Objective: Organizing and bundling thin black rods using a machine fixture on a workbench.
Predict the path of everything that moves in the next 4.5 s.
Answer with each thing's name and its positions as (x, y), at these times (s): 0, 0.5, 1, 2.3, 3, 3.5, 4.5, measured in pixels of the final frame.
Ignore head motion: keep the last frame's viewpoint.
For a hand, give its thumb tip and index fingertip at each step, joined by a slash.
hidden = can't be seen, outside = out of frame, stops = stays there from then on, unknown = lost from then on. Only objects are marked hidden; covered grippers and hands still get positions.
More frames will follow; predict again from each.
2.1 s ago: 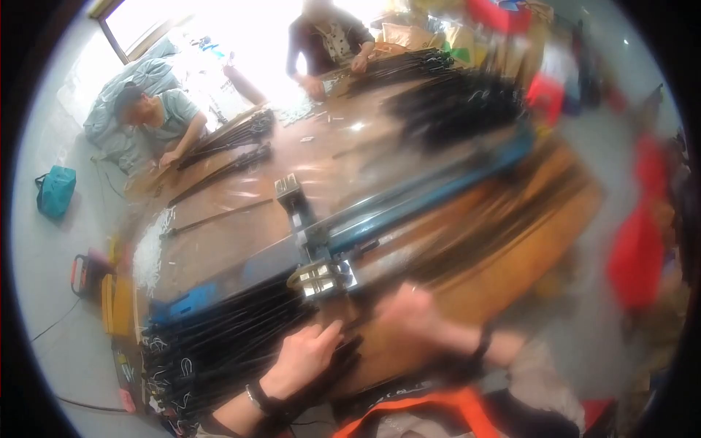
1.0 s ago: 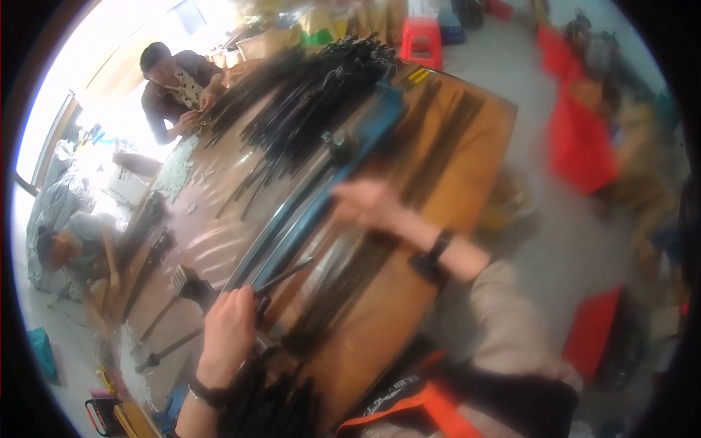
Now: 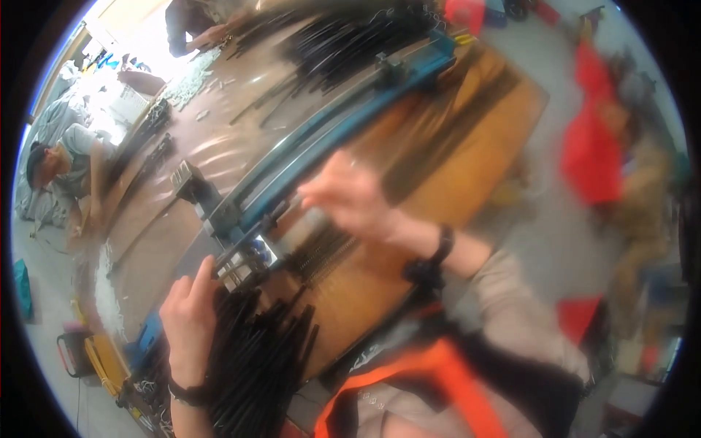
black tubular shaft: (208, 287) (210, 293) (120, 302) (186, 279) (182, 269) (188, 273) hidden
long thin coil spring: (309, 197) (298, 214) (211, 138) hidden hidden hidden hidden
metal sliding carriage of the fixture: (389, 71) (389, 71) (389, 71) (357, 81) (293, 145) (243, 196) hidden
left hand: (208, 285)/(209, 259) (217, 289)/(218, 265) (114, 322)/(104, 308) (210, 230)/(205, 237) (206, 231)/(206, 234) (204, 231)/(202, 239) (235, 328)/(227, 327)
right hand: (300, 212)/(295, 198) (312, 209)/(306, 198) (223, 200)/(219, 195) (361, 87)/(363, 85) (324, 200)/(315, 189) (300, 213)/(292, 201) (318, 268)/(315, 263)

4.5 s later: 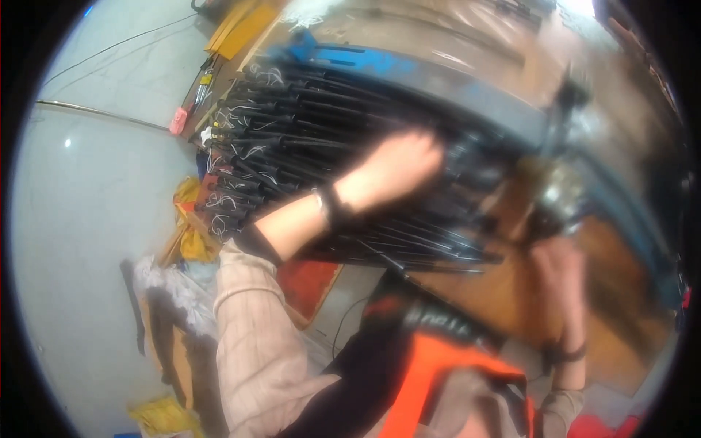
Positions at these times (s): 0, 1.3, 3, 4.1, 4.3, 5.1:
black tubular shaft: (378, 159) (605, 210) (540, 151) (395, 37) (387, 39) (451, 80)
long thin coil spring: (586, 257) (621, 288) (612, 256) (548, 55) (564, 75) hidden
metal sliding carriage of the fixture: hidden (668, 271) (668, 271) hidden hidden (659, 230)
left hand: (431, 168)/(429, 158) (603, 213)/(622, 219) (542, 151)/(570, 154) (403, 41)/(405, 25) (397, 46)/(403, 32) (548, 117)/(534, 112)
right hand: (538, 252)/(539, 247) (624, 271)/(637, 263) (602, 242)/(614, 224) (539, 115)/(543, 111) (603, 158)/(603, 158) (653, 241)/(655, 237)

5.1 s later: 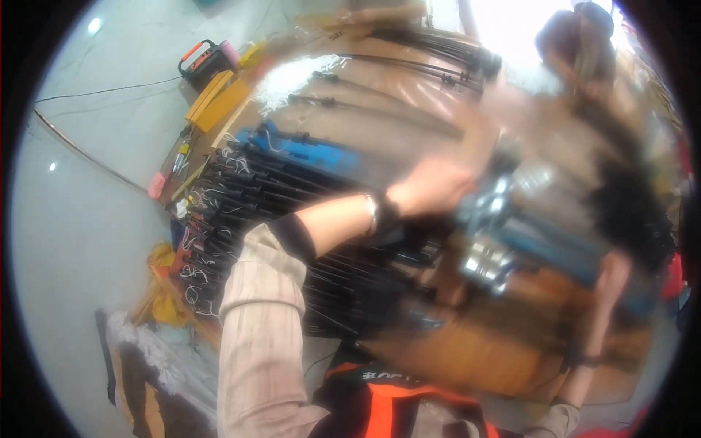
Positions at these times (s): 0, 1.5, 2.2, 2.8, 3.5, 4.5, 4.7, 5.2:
black tubular shaft: (383, 170) (353, 140) hidden hidden hidden (383, 112) stops
black tubular shaft: hidden hidden (261, 313) (311, 303) (420, 298) (520, 225) (502, 232) (447, 228)
long thin coil spring: hidden hidden (524, 328) (511, 340) (528, 342) (586, 311) (573, 305) (549, 283)
metal sliding carriage of the fixture: (608, 250) hidden hidden hidden (629, 278) stops
left hand: (473, 188)/(461, 185) (413, 158)/(423, 143) (305, 344)/(308, 331) (354, 340)/(368, 334) (457, 316)/(478, 302) (527, 252)/(551, 251) (514, 251)/(539, 247) (460, 244)/(486, 238)
right hand: (606, 260)/(607, 257) (472, 330)/(471, 318) (470, 324)/(469, 318) (459, 335)/(459, 325) (472, 331)/(490, 310) (572, 314)/(585, 303) (564, 309)/(569, 302) (540, 286)/(539, 283)

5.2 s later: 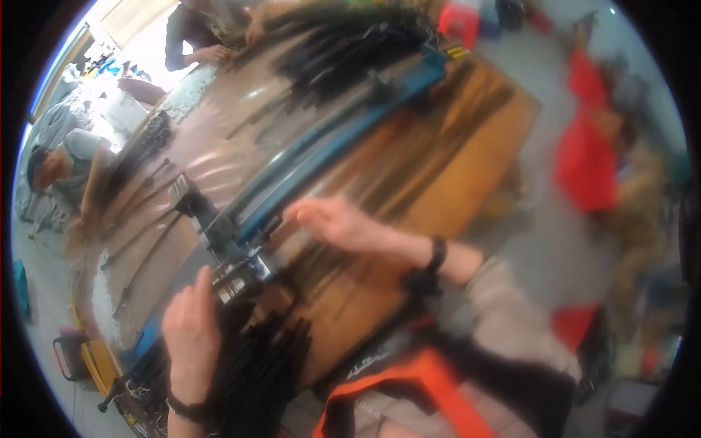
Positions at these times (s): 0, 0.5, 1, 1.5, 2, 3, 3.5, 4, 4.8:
black tubular shaft: (192, 307) (201, 327) (207, 338) (235, 349) (227, 335) (123, 350) (130, 337) (165, 300) (167, 290)
long thin coil spring: (301, 214) (309, 255) (315, 274) (325, 287) (324, 274) (182, 172) (167, 180) hidden hidden
metal sliding carriage of the fixture: (380, 88) (380, 88) (380, 88) (380, 88) (380, 88) hidden hidden (366, 91) (288, 171)
left hand: (215, 297)/(217, 274) (230, 313)/(229, 295) (245, 318)/(244, 306) (277, 335)/(276, 324) (245, 322)/(248, 296) (124, 346)/(114, 335) (132, 331)/(124, 322) (201, 245)/(195, 249) (199, 247)/(200, 251)
right hand: (296, 227)/(296, 225) (306, 256)/(308, 254) (307, 281)/(310, 276) (317, 303)/(319, 291) (324, 265)/(315, 244) (195, 233)/(193, 225) (223, 206)/(224, 209) (367, 101)/(365, 97) (323, 211)/(314, 201)

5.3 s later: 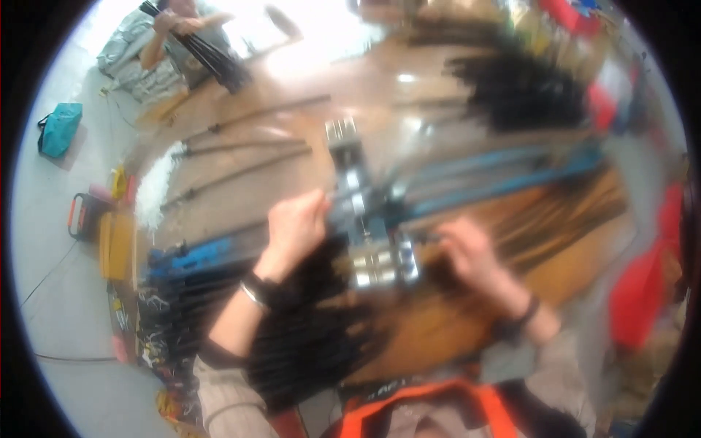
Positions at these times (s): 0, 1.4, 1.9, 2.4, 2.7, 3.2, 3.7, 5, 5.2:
black tubular shaft: hidden (323, 384) (340, 363) (380, 212) (380, 219) (311, 262) (335, 264) (186, 263) (184, 260)
long thin coil spring: hidden hidden (469, 308) (525, 201) (503, 206) (479, 231) (445, 258) (351, 94) (315, 96)
metal sliding carriage of the fixture: (392, 195) hidden (558, 156) (558, 156) (558, 156) (558, 156) (558, 156) hidden hidden
left hand: (323, 203)/(317, 207) (388, 345)/(379, 347) (386, 348)/(393, 333) (416, 218)/(444, 195) (413, 227)/(434, 210) (339, 255)/(362, 234) (330, 265)/(358, 238) (187, 272)/(182, 255) (186, 267)/(180, 249)
right hand: (439, 236)/(438, 224) (425, 319)/(422, 315) (428, 326)/(409, 315) (522, 202)/(526, 188) (495, 205)/(501, 188) (470, 237)/(471, 221) (449, 252)/(453, 232) (326, 179)/(325, 173) (315, 193)/(317, 187)

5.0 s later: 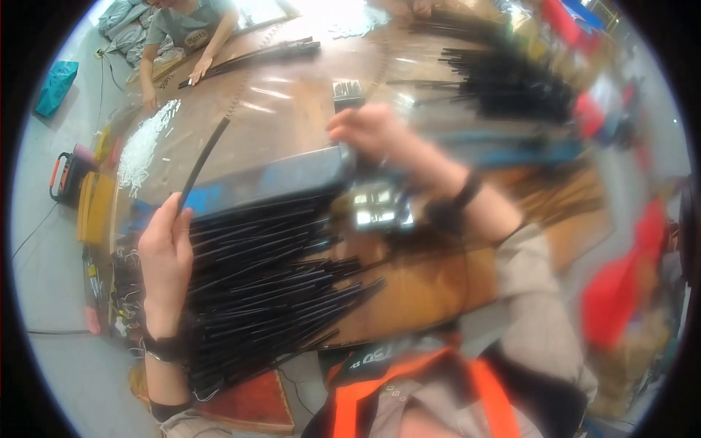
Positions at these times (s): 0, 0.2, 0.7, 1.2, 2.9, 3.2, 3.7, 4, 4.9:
black tubular shaft: (181, 203) (180, 200) (213, 192) (248, 186) (255, 175) (268, 166) (282, 163) (244, 129) hidden
long thin coil spring: (367, 60) (332, 58) hidden hidden hidden hidden hidden hidden hidden
metal sliding carriage of the fixture: hidden hidden (509, 136) (504, 127) (432, 144) (391, 147) (385, 156) hidden hidden
left hand: (181, 213)/(178, 194) (180, 207)/(177, 189) (236, 188)/(244, 173) (329, 153)/(317, 158) (326, 154)/(320, 157) (326, 153)/(323, 156) (317, 153)/(314, 156) (266, 133)/(274, 126) (332, 340)/(323, 340)
right hand: (333, 133)/(331, 129) (318, 148)/(319, 143) (498, 132)/(498, 132) (508, 136)/(508, 135) (464, 204)/(463, 199) (456, 202)/(455, 194) (413, 198)/(413, 186) (431, 265)/(430, 258) (408, 288)/(405, 282)

